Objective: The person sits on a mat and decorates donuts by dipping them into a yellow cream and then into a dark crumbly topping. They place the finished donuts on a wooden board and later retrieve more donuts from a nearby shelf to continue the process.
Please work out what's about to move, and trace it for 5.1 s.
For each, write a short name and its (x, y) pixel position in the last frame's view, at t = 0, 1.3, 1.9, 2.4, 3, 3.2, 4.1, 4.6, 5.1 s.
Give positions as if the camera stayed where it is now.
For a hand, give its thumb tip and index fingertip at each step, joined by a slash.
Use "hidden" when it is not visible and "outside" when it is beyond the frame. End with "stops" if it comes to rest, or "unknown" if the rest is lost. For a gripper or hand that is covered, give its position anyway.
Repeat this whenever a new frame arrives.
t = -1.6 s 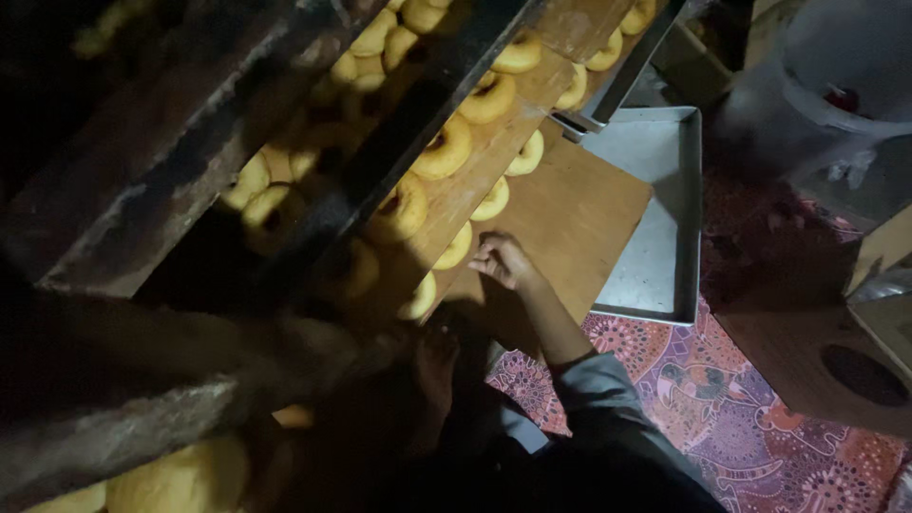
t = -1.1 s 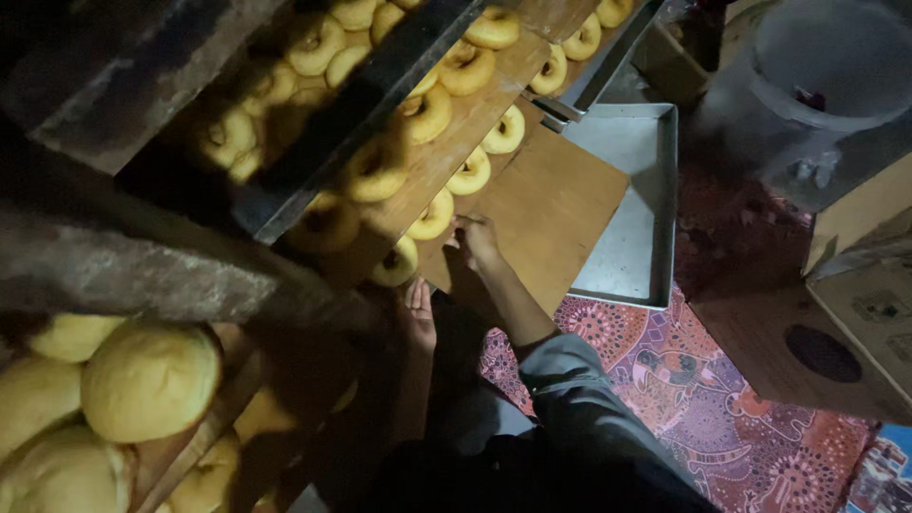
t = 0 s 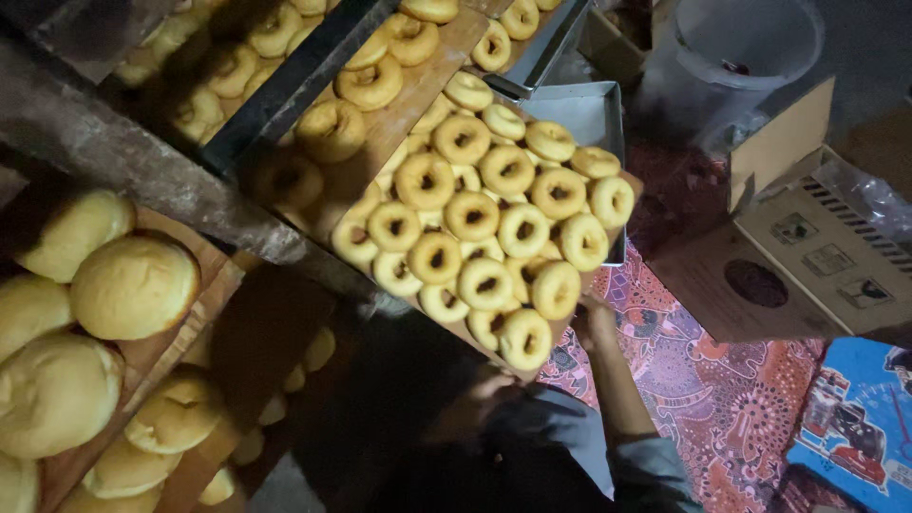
wooden board of plain donuts: (482, 228) (644, 358) outside outside outside outside outside outside outside
pale ring donut: (611, 201) outside outside outside outside outside outside outside outside
pale ring donut: (583, 242) outside outside outside outside outside outside outside outside
golden ring donut: (594, 162) (869, 462) outside outside outside outside outside outside outside
golden ring donut: (557, 192) (788, 466) outside outside outside outside outside outside outside
golden ring donut: (550, 140) (818, 390) outside outside outside outside outside outside outside
left hand: (497, 361)/(510, 362) (508, 294)/(522, 289) (643, 448)/(653, 446) outside outside outside outside outside outside
right hand: (578, 295)/(572, 286) outside outside outside outside outside outside outside outside

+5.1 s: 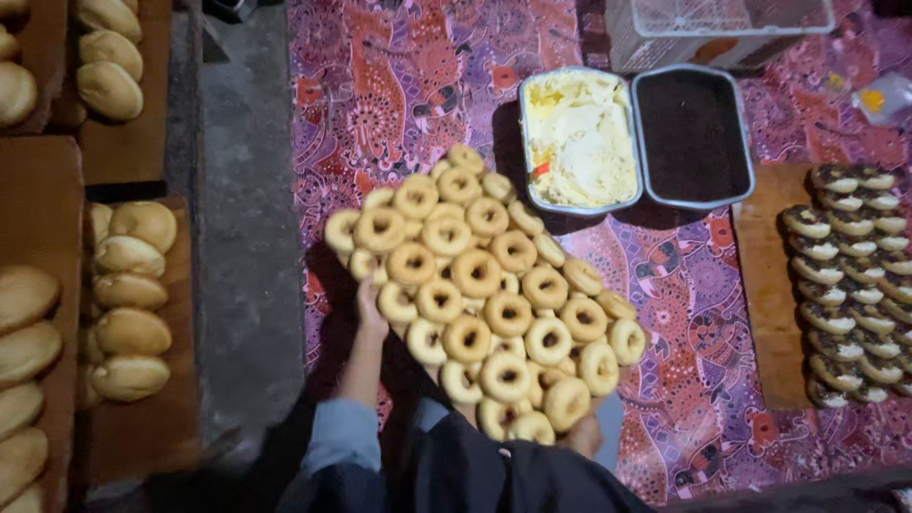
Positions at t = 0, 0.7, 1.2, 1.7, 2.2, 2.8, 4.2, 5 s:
wooden board of plain donuts: (482, 302) (432, 213) (417, 208) (370, 187) stops
pale ring donut: (626, 341) (516, 292) (490, 298) (461, 290) (461, 290) (444, 258) (396, 274) (537, 200)
pale ring donut: (598, 366) (472, 299) (447, 302) (391, 298) (391, 298) (391, 298) hidden (501, 225)
golden ring donut: (616, 306) (529, 261) (505, 270) (460, 249) stops
golden ring donut: (583, 319) (485, 256) (466, 263) (420, 239) stops
golden ring donut: (581, 276) (515, 224) (497, 233) (453, 212) stops
left hand: (369, 270)/(385, 260) (355, 331)/(374, 324) (359, 316)/(373, 320) (601, 320)/(589, 323) (624, 274)/(618, 276) (437, 248)/(433, 245) (401, 278)/(379, 301) (492, 215)/(503, 202)
right hand: (596, 396)/(584, 388) (435, 318)/(427, 315) (591, 332)/(578, 322) (633, 305)/(621, 300) (685, 227)/(667, 234) (602, 149)/(605, 148) (640, 148)/(650, 133) (541, 214)/(538, 195)

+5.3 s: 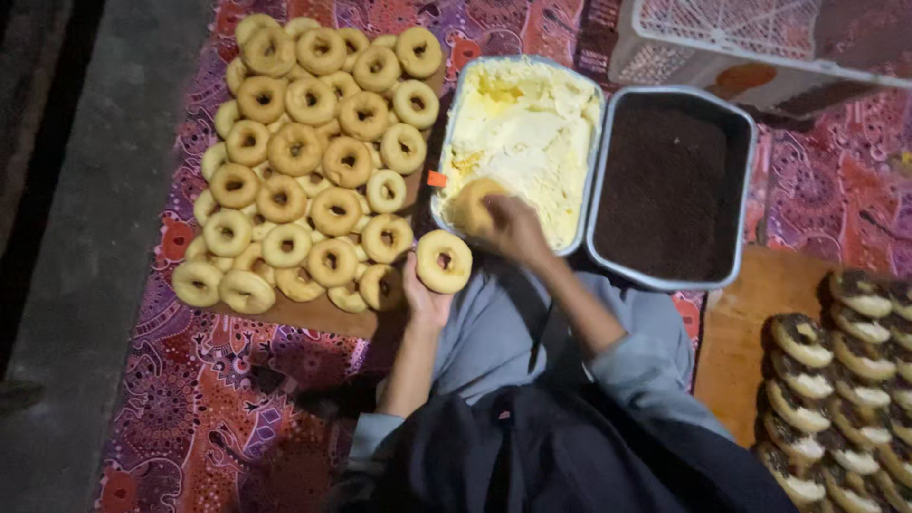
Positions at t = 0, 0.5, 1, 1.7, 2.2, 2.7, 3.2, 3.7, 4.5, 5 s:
pale ring donut: (477, 207) (454, 249) (531, 231) (644, 234) (774, 309) (799, 312) stops
pale ring donut: (443, 261) (436, 263) (465, 257) (530, 267) (569, 281) (607, 320) (618, 225) (688, 245) (877, 410) (794, 276)
left hand: (408, 256)/(432, 242) (419, 248)/(441, 235) (434, 241)/(464, 228) (501, 245)/(530, 242) (544, 256)/(576, 259) (595, 284)/(617, 293) (441, 378)/(437, 380) (534, 431)/(554, 422) outside (638, 392)/(646, 386)
right hand: (481, 236)/(481, 210) (476, 254)/(473, 231) (509, 278)/(505, 248) (644, 252)/(644, 238) (785, 334)/(795, 326) (701, 319)/(679, 309) (629, 226)/(630, 214) (724, 250)/(707, 234) (904, 436)/(892, 407) (813, 293)/(821, 282)

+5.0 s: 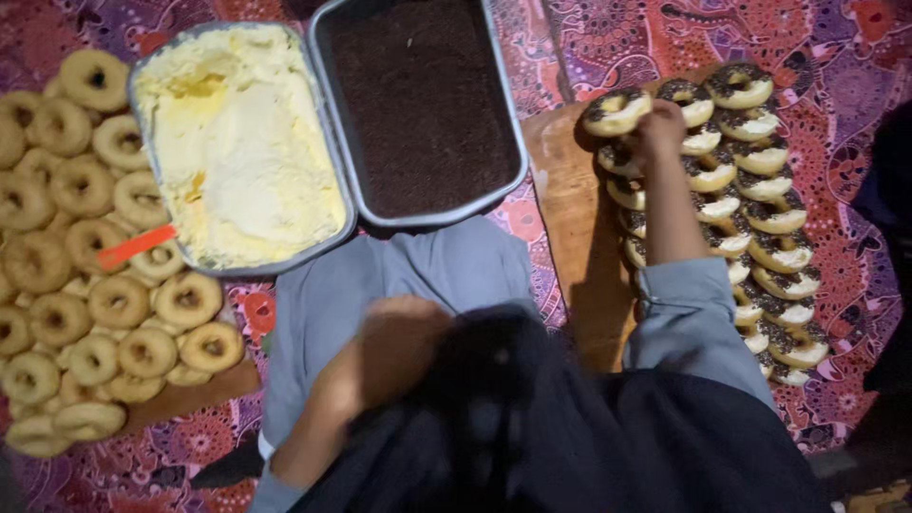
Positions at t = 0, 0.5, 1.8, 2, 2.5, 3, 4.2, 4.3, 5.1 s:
golden ring donut: (212, 348) (212, 348) (150, 340) (221, 303) (230, 240) (237, 198) (269, 280) (284, 261) (424, 173)
golden ring donut: (147, 353) (147, 353) (119, 359) (234, 331) (240, 309) (248, 289) (257, 269) (268, 266) (304, 278)
left hand: (435, 353)/(442, 342) (374, 335)/(336, 310) (158, 333)/(124, 362) (242, 317)/(199, 316) (215, 300)/(234, 279) (230, 290)/(247, 263) (247, 263)/(280, 234) (250, 260)/(284, 230) (274, 268)/(306, 244)
right hand: (646, 116)/(652, 100) (623, 177)/(681, 135) (445, 241)/(463, 216) (331, 291)/(328, 254) (263, 262)/(244, 240) (256, 241)/(240, 221) (303, 301)/(292, 262) (309, 292)/(293, 256) (452, 178)/(445, 162)

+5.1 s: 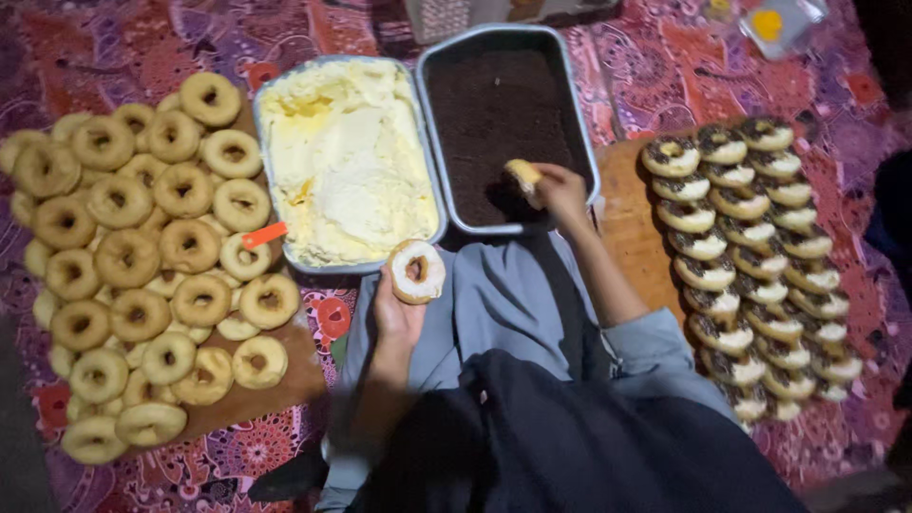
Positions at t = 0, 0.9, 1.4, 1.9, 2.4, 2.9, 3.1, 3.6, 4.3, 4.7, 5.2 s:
golden ring donut: (524, 178) (712, 421) (702, 422) (702, 422) (702, 422) (702, 422) hidden hidden hidden hidden hidden
golden ring donut: (416, 271) (493, 283) (510, 320) (488, 181) (635, 276) (704, 384) (694, 384) (685, 390) hidden hidden hidden
pale ring donut: (259, 362) (259, 362) (259, 362) (259, 362) (260, 362) (273, 362) (264, 370) (234, 318) (376, 266) (341, 206) (334, 243)
golden ring donut: (268, 301) (268, 301) (268, 301) (268, 301) (268, 301) (268, 301) (268, 301) (268, 301) (347, 319) (339, 290) (345, 285)
left hand: (381, 266)/(407, 246) (455, 271)/(479, 259) (483, 283)/(498, 284) (342, 301)/(357, 298) (268, 324)/(260, 335) (261, 362)/(241, 398) (246, 367)/(220, 397) (242, 314)/(203, 318) (323, 317)/(326, 308) (300, 302)/(319, 278) (308, 296)/(327, 275)
right hand: (540, 187)/(531, 175) (753, 429)/(742, 413) (568, 294)/(541, 291) (493, 182)/(492, 171) (665, 288)/(656, 272) (728, 396)/(731, 391) (714, 385)/(733, 380) (633, 284)/(643, 272) (374, 288)/(385, 268) (353, 236)/(338, 220) (355, 259)/(337, 242)

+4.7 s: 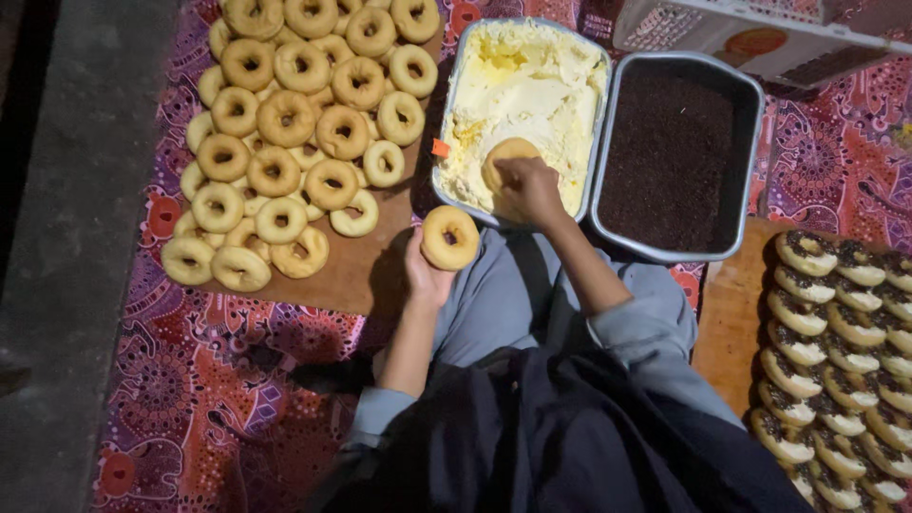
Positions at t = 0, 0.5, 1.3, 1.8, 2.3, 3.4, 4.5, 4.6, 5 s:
pale ring donut: (512, 165) (488, 195) (486, 237) (558, 218) (619, 206) (718, 453) hidden hidden (722, 462)
golden ring donut: (449, 238) (454, 236) (456, 235) (499, 245) (504, 247) (563, 288) (628, 211) (653, 245) (750, 412)
left hand: (414, 231)/(437, 219) (419, 230)/(443, 220) (435, 226)/(459, 213) (466, 231)/(497, 220) (474, 229)/(503, 220) (548, 264)/(580, 266) (463, 243)/(479, 246) (461, 244)/(477, 248) (476, 236)/(495, 244)
right hand: (496, 197)/(491, 177) (489, 218)/(482, 195) (500, 266)/(501, 238) (529, 260)/(540, 227) (624, 214)/(627, 202) (739, 477)/(747, 475) (644, 223)/(641, 211) (686, 247)/(676, 230) (777, 442)/(791, 430)

